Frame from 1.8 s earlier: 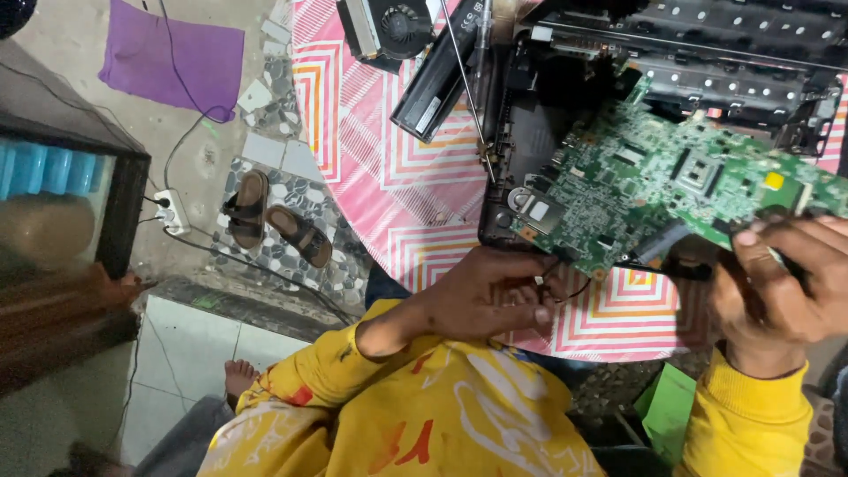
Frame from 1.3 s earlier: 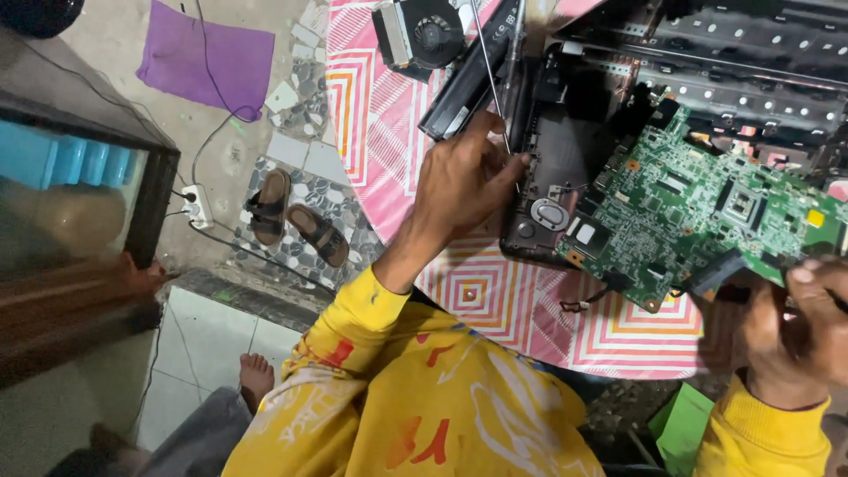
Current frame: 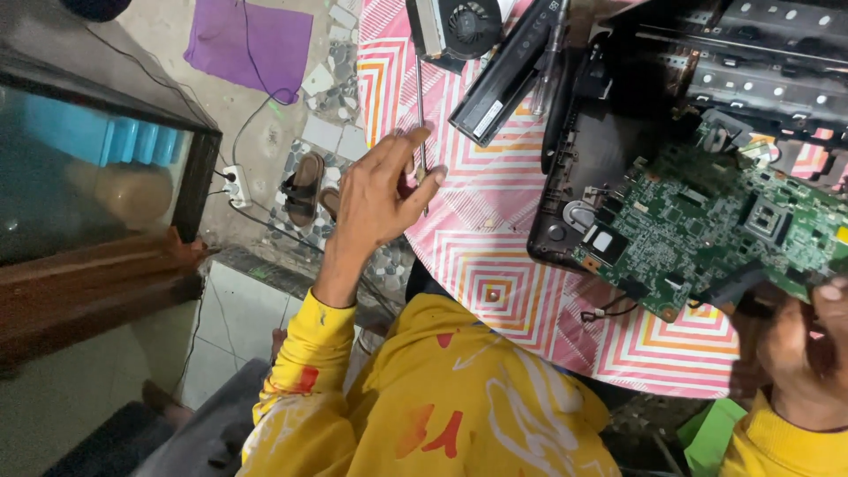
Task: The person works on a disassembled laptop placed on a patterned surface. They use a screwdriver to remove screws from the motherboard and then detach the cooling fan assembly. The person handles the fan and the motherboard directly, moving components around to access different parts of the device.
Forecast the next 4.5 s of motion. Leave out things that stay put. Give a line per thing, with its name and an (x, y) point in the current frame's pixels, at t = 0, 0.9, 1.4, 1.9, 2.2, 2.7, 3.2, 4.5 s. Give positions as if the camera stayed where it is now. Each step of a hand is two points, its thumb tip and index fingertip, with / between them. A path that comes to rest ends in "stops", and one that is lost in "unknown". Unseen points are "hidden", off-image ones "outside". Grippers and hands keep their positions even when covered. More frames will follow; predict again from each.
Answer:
green laptop motherboard: (729, 228) (715, 232) (718, 233) (690, 228) (689, 222) outside (699, 223) (672, 181)
long screwdriver with blue handle: (420, 82) (430, 66) stops
left hand: (441, 173)/(428, 132) (432, 147)/(424, 141) (427, 128)/(415, 128) (445, 146)/(439, 140) (455, 150)/(447, 143) (454, 149)/(444, 128) (468, 156)/(455, 137) (465, 157)/(454, 145)
right hand: (794, 307)/(822, 291) (766, 308)/(783, 294) (747, 304)/(776, 296) (704, 289)/(732, 287) (733, 265)/(728, 283) outside/(820, 283) (776, 228)/(789, 199) (723, 179)/(712, 159)

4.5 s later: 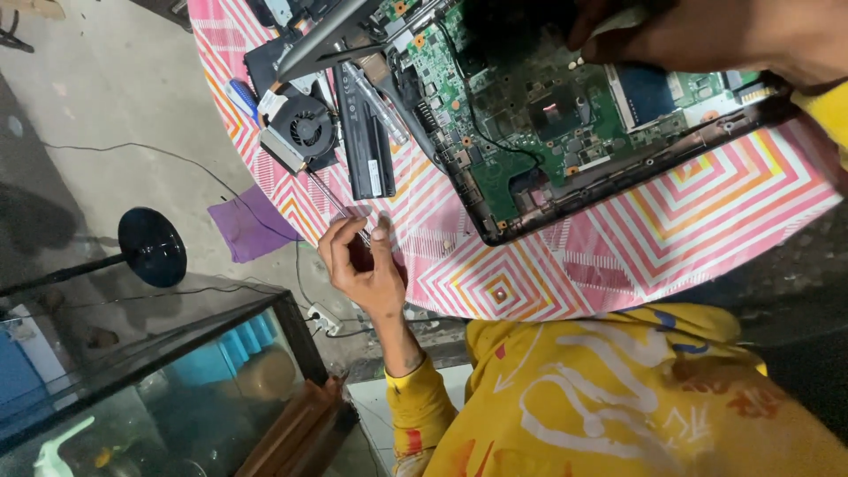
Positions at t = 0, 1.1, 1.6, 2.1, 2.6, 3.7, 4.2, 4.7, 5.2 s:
green laptop motherboard: (556, 93) (559, 95) (552, 93) (550, 79) (553, 61) (538, 74) (535, 90) (564, 89) (696, 87)
left hand: (374, 229)/(366, 223) (376, 229)/(369, 225) (381, 229)/(373, 224) (386, 223)/(377, 219) (379, 217)/(362, 212) (377, 210)/(361, 208) (373, 215)/(363, 212) stops
right hand: (594, 55)/(571, 48) (584, 54)/(577, 41) (601, 78)/(568, 49) (572, 111)/(583, 35) (581, 152)/(578, 62) (569, 155)/(559, 53) (586, 159)/(546, 60) (575, 105)/outside (644, 108)/(652, 50)

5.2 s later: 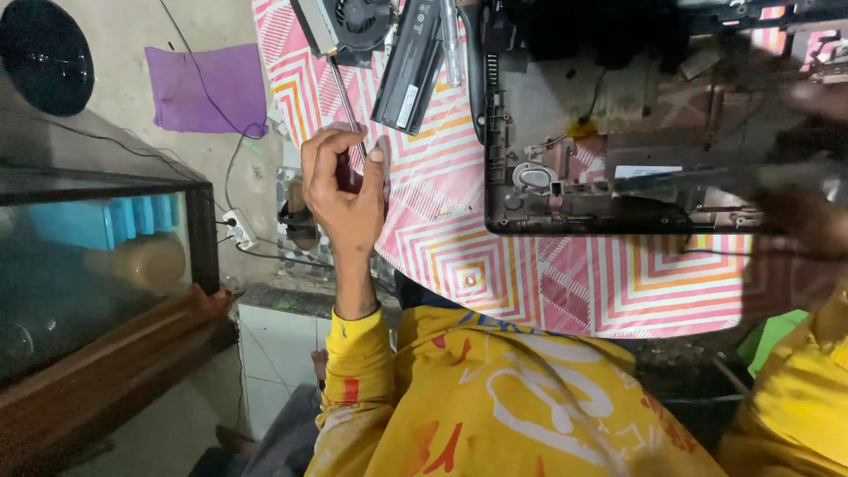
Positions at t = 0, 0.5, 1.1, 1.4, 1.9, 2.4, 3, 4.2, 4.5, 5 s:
green laptop motherboard: (742, 172) (638, 140) (637, 153) (632, 115) (620, 107) (613, 107) (610, 101) (615, 100) (611, 106) (613, 111)
left hand: (378, 147)/(362, 138) (371, 150)/(363, 142) (372, 150)/(363, 144) (374, 150)/(368, 143) (375, 148)/(367, 141) (393, 137)/(371, 119) outside unknown
right hand: (690, 169)/(723, 120) (644, 192)/(618, 184) (645, 178)/(618, 201) (622, 152)/(604, 157) (605, 137)/(593, 149) (613, 130)/(593, 149) (616, 130)/(596, 139) (631, 129)/(598, 137) (628, 136)/(594, 142) (597, 144)/(585, 145)

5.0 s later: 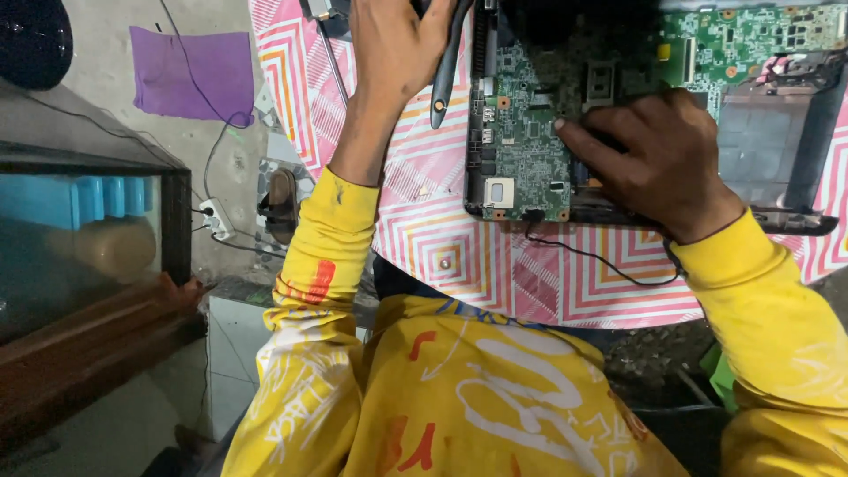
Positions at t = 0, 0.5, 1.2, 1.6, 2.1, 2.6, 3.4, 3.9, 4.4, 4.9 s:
right hand: (574, 132)/(562, 132) (570, 124)/(553, 135) (562, 135)/(551, 142) (561, 130)/(557, 143) (564, 130)/(557, 142) (597, 176)/(557, 125) (606, 152)/(539, 59) (592, 145)/(526, 49) stops

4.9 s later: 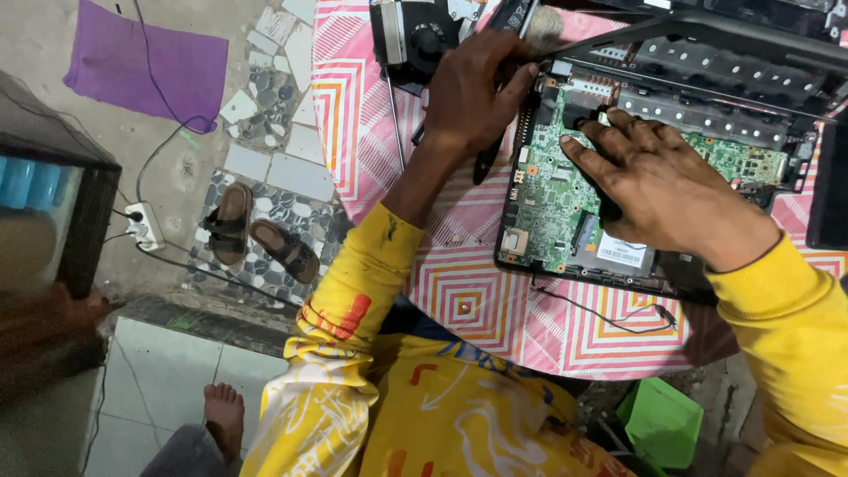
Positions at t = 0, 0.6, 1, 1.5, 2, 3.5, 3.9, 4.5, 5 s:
green laptop motherboard: (586, 179) (592, 176) (591, 171) (601, 172) (614, 174) (623, 178) (600, 176) (587, 163) (593, 176)
left hand: (530, 65)/(523, 61) (521, 62)/(509, 70) (526, 61)/(509, 66) (530, 64)/(515, 66) (551, 81)/(541, 61) (576, 170)/(586, 138) (558, 167)/(595, 113) (587, 157)/(598, 114) (592, 167)/(605, 141)
right hand: (609, 224)/(565, 139) (607, 228)/(567, 140) (610, 230)/(563, 139) (626, 180)/(600, 123) (707, 237)/(711, 227) (720, 248)/(722, 238) (728, 220)/(726, 212) (726, 196)/(736, 184) outside

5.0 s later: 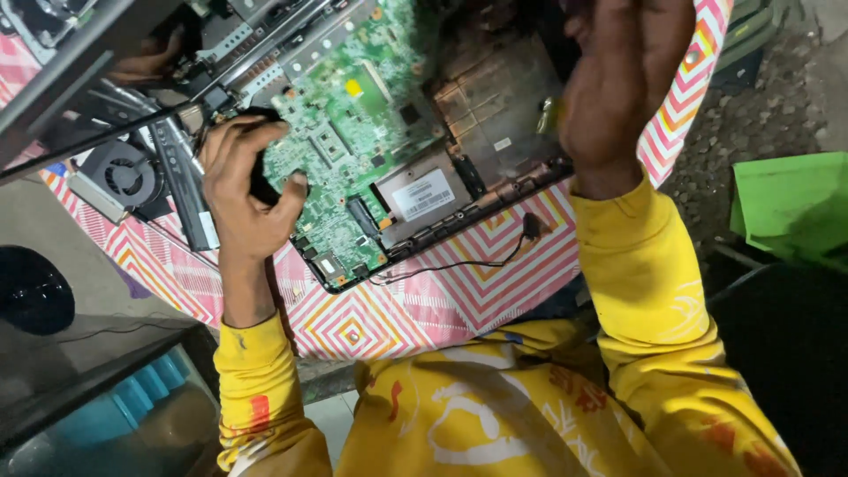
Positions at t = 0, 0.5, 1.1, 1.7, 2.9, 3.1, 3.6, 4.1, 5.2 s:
green laptop motherboard: (344, 146) (350, 148) (361, 134) (373, 134) (362, 140) (364, 139) (358, 139) (349, 140) (347, 147)
left hand: (294, 169)/(287, 132) (291, 174)/(285, 146) (311, 179)/(295, 139) (226, 178)/(158, 170) (372, 229)/(345, 189) (385, 233)/(348, 180) (338, 234)/(353, 182) (348, 236)/(344, 208) (371, 255)/(371, 240)
right hand: outside (513, 15)/(518, 25) (411, 151)/(408, 98) (424, 148)/(422, 96) (433, 134)/(433, 92) (433, 134)/(433, 92) (433, 134)/(429, 94) (430, 143)/(427, 86) (425, 158)/(417, 90)

